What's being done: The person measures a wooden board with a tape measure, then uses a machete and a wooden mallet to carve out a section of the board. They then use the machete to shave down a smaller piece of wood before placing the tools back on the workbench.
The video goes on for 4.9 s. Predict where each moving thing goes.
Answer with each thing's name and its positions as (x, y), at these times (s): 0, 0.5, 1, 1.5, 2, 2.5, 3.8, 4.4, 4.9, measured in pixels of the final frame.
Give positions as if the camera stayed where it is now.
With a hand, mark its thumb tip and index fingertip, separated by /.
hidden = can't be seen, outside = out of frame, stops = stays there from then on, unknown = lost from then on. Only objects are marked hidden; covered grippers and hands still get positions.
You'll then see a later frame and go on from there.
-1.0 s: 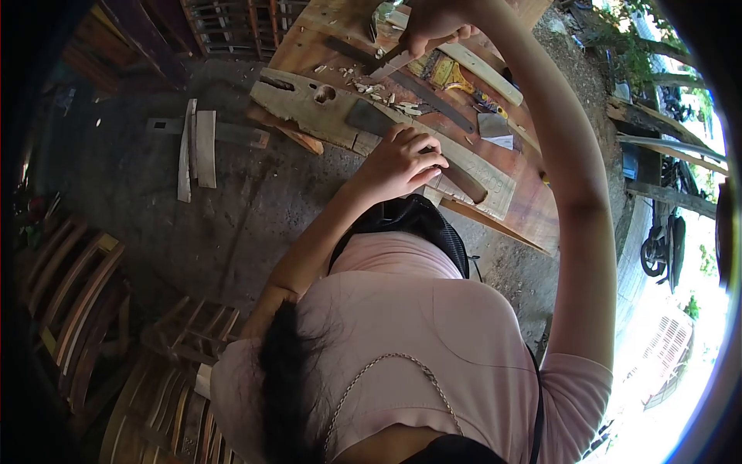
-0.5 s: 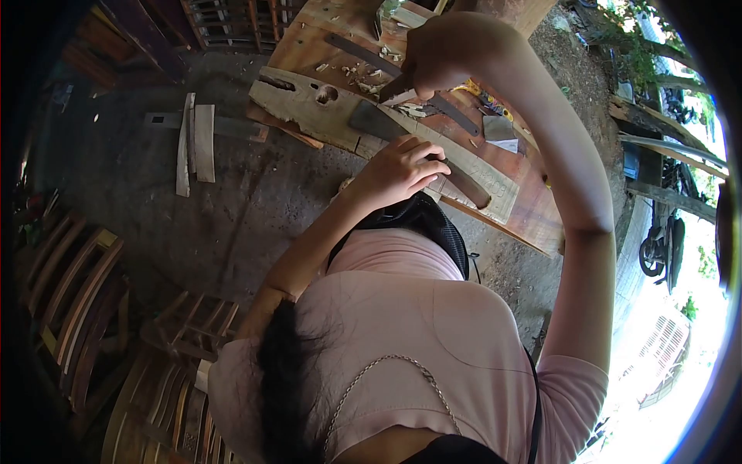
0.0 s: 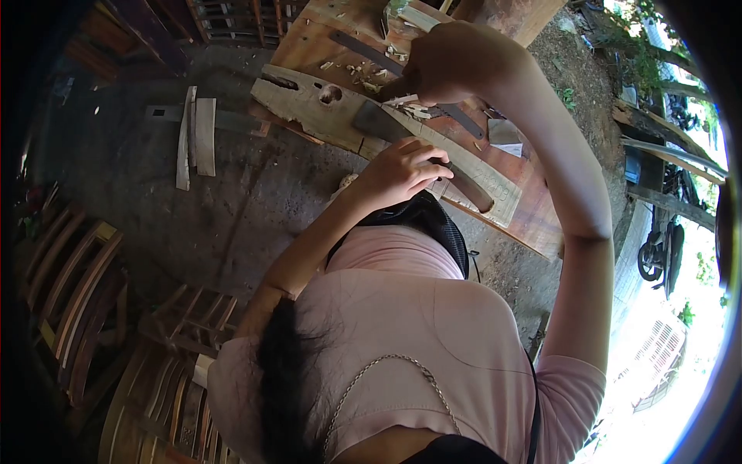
short wooden slat: (397, 89) (369, 66) (348, 50) (381, 86) (344, 96) (293, 22) (292, 30) (263, 29) (256, 39)

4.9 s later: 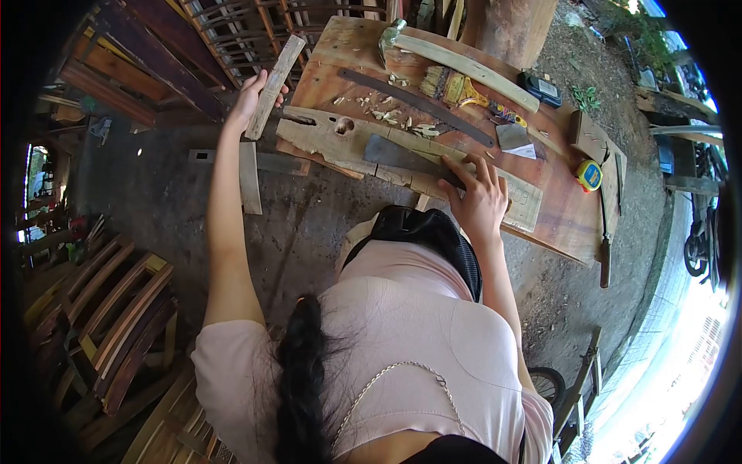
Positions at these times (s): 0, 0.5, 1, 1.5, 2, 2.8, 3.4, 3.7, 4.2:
short wooden slat: (275, 86) (276, 81) (323, 53) (333, 56) stops
machete with wooden handle: (425, 164) (426, 164) (427, 164) (428, 167) (498, 178) (566, 196) (571, 204) stops
left hand: (265, 70)/(283, 79) (273, 65)/(279, 68) (324, 63)/(319, 41) (333, 58)/(340, 43) (391, 95)/(397, 87) (547, 216)/(556, 211) (585, 167)/(589, 153) (599, 179)/(599, 157) (600, 198)/(609, 174)
right hand: (445, 183)/(451, 161) (445, 182)/(451, 161) (444, 183)/(451, 162) (446, 184)/(455, 159) (523, 218)/(536, 211) (570, 226)/(579, 225) (613, 261)/(614, 260) (615, 259)/(614, 257) (612, 259)/(616, 254)

